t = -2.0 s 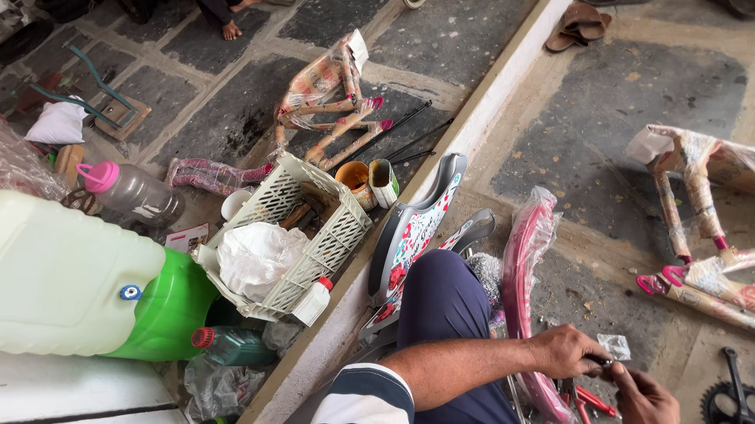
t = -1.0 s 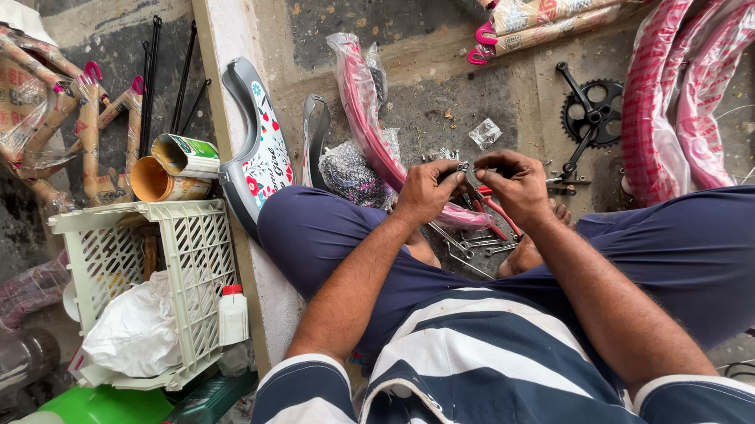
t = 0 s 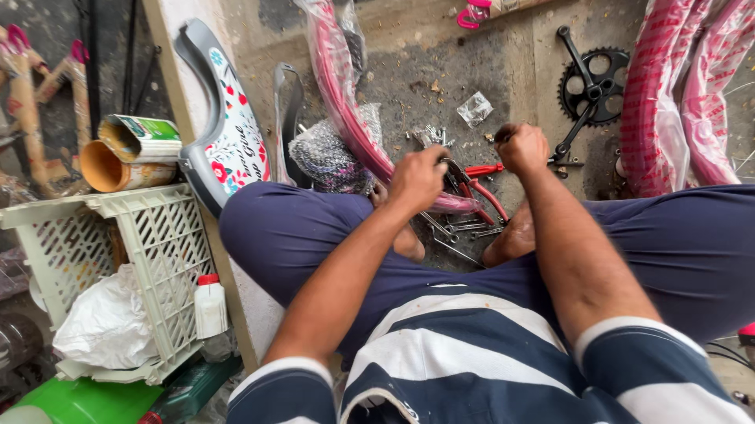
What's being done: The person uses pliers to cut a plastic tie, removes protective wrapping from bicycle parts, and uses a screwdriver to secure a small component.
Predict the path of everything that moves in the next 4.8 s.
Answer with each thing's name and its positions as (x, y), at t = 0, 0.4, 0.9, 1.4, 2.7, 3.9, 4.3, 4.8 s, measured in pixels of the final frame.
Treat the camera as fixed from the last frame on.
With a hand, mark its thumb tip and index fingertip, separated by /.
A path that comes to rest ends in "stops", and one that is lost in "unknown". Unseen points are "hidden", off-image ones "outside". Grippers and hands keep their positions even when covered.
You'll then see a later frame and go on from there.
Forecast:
pink mudguard in plastic wrap: (350, 132) (350, 132) (355, 127) (385, 127) (340, 157) (378, 176) (394, 161) (352, 114)
flat black metal bracket: (455, 174) (448, 179) (440, 185) (434, 189) stops
left hand: (445, 165)/(447, 154) (456, 153)/(453, 136) (458, 168)/(455, 169) (392, 137)/(391, 115) (385, 144)/(372, 122) (427, 151)/(433, 137) (421, 152)/(429, 142) (385, 142)/(383, 124)
right hand: (498, 142)/(495, 137) (500, 150)/(494, 148) (503, 100)/(504, 98) (453, 194)/(453, 189) (430, 200)/(429, 188) (436, 169)/(436, 164) (441, 152)/(461, 137) (476, 94)/(480, 78)

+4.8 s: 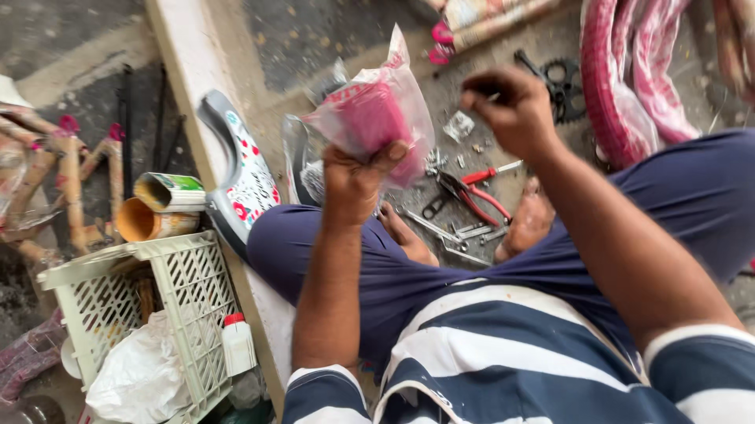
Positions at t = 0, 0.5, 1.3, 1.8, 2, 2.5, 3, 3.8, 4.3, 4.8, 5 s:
pink mudguard in plastic wrap: (375, 124) (392, 132) (411, 123) (419, 144) (391, 136) (405, 146) (408, 144) (427, 148) stops
left hand: (403, 149)/(397, 135) (422, 164)/(412, 152) (451, 156)/(439, 146) (434, 174)/(421, 149) (417, 165)/(408, 150) (431, 173)/(411, 151) (417, 171)/(416, 155) (415, 151)/(419, 127) (421, 141)/(424, 127) (424, 153)/(435, 142) (428, 160)/(442, 151)
right hand: (469, 102)/(470, 88) (482, 158)/(482, 152) (452, 111)/(451, 101) (435, 131)/(431, 111) (448, 141)/(442, 85) (419, 169)/(407, 132) (424, 180)/(404, 141) (440, 175)/(432, 130) (442, 179)/(437, 135) (442, 181)/(436, 137) (438, 185)/(432, 144)

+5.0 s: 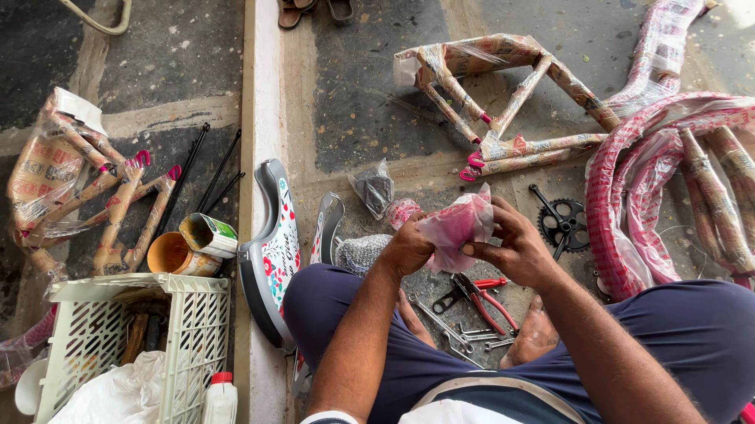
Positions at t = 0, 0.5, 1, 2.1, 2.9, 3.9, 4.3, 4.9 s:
pink mudguard in plastic wrap: (454, 228) (451, 224) (455, 221) (458, 203) (457, 197) (458, 200) (453, 203) (460, 231)
left hand: (451, 238)/(463, 233) (445, 229)/(461, 227) (429, 215)/(451, 217) (456, 236)/(458, 221) (462, 233)/(461, 222) (462, 235)/(462, 221) (459, 237)/(459, 224) (494, 253)/(499, 230)
right hand: (463, 252)/(461, 219) (458, 251)/(459, 214) (460, 244)/(467, 205) (470, 227)/(494, 197) (471, 220)/(480, 219) (469, 224)/(482, 227) (470, 226)/(482, 231) (589, 191)/(602, 189)

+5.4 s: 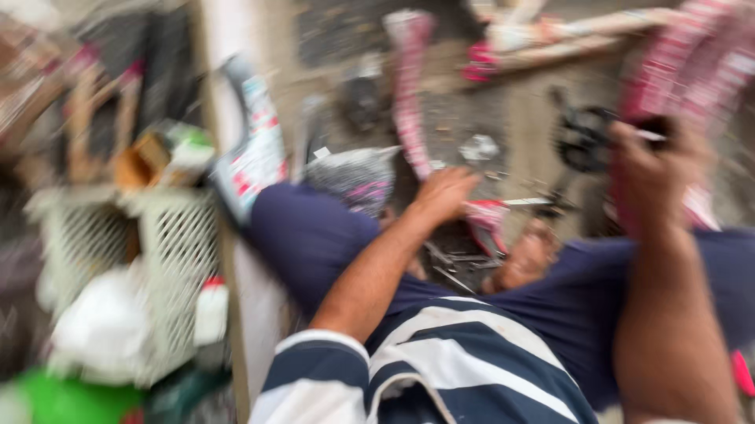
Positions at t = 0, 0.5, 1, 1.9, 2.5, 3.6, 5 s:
pink mudguard in plastic wrap: (413, 141) (429, 141) (429, 141) (429, 141) (429, 141) (429, 141) (417, 165)
black U-shaped wire mudguard stay: hidden hidden hidden hidden outside outside (674, 115)
left hand: (468, 201)/(480, 177) (232, 181)/(206, 168) (264, 90)/(263, 89) (132, 23)/(128, 11) outside outside (469, 210)/(468, 206)

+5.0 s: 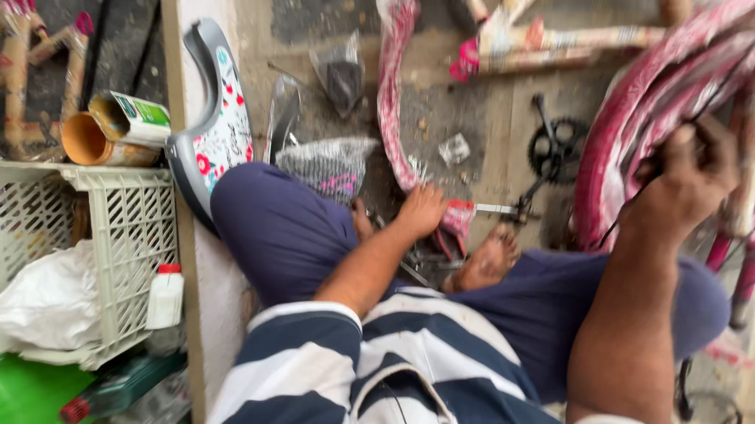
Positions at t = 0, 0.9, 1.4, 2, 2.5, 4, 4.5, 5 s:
pink mudguard in plastic wrap: (395, 153) (398, 66) (369, 59) (369, 59) (356, 51) (357, 57) (345, 57) (362, 51)
black U-shaped wire mudguard stay: (667, 153) (595, 126) (417, 132) (400, 103) (374, 93) (400, 90) (382, 100) (381, 96)
small silver clamp with bolt: hidden (404, 94) (370, 91) (361, 87) (354, 82) (372, 92) (359, 104) (371, 95)
left hand: (443, 208)/(443, 204) (399, 109)/(394, 83) (359, 99)/(357, 70) (365, 107)/(353, 77) (361, 98)/(343, 60) (390, 105)/(365, 87) (374, 117)/(350, 79) (378, 110)/(364, 86)
right hand: (682, 130)/(689, 120) (592, 181)/(595, 176) (476, 186)/(476, 173) (442, 165)/(438, 157) (422, 147)/(418, 142) (526, 195)/(530, 190) (524, 176)/(525, 174) (456, 124)/(454, 110)

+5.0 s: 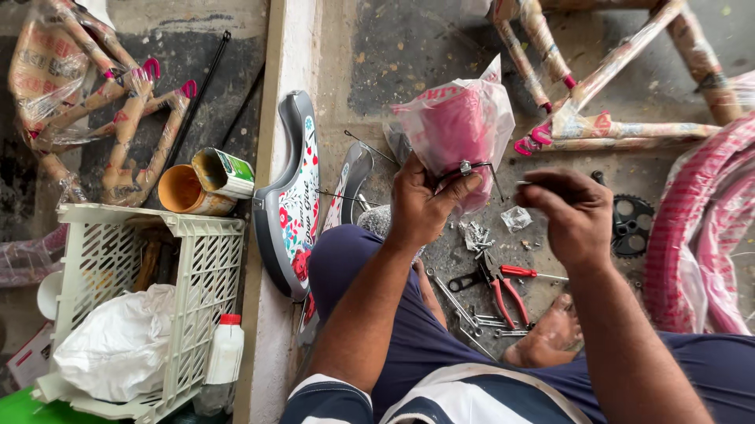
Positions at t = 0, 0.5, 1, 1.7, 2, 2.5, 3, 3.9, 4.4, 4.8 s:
pink mudguard in plastic wrap: (454, 132) (469, 147) (476, 150) (479, 148) (477, 155) (484, 158) (486, 152) (477, 148) (476, 153) (478, 155)
black U-shaped wire mudguard stay: (474, 168) (467, 189) (477, 186) (482, 187) (479, 194) (483, 192) (491, 191) (476, 193) (478, 189) (481, 189)
small silver clamp with bolt: (465, 167) (474, 185) (484, 180) (489, 183) (488, 189) (491, 188) (497, 188) (484, 187) stops
left hand: (472, 181)/(458, 160) (483, 199)/(466, 168) (475, 193)/(474, 177) (480, 197)/(480, 184) (475, 203)/(480, 180) (476, 200)/(480, 172) (485, 200)/(480, 185) (474, 201)/(477, 179) stops
right hand: (535, 193)/(534, 181) (479, 203)/(482, 192) (484, 201)/(486, 190) (488, 203)/(496, 191) (489, 205)/(495, 193) (495, 205)/(502, 194) (501, 205)/(510, 193) (490, 207)/(492, 198) (489, 206)/(487, 199) (485, 203)/(490, 200)

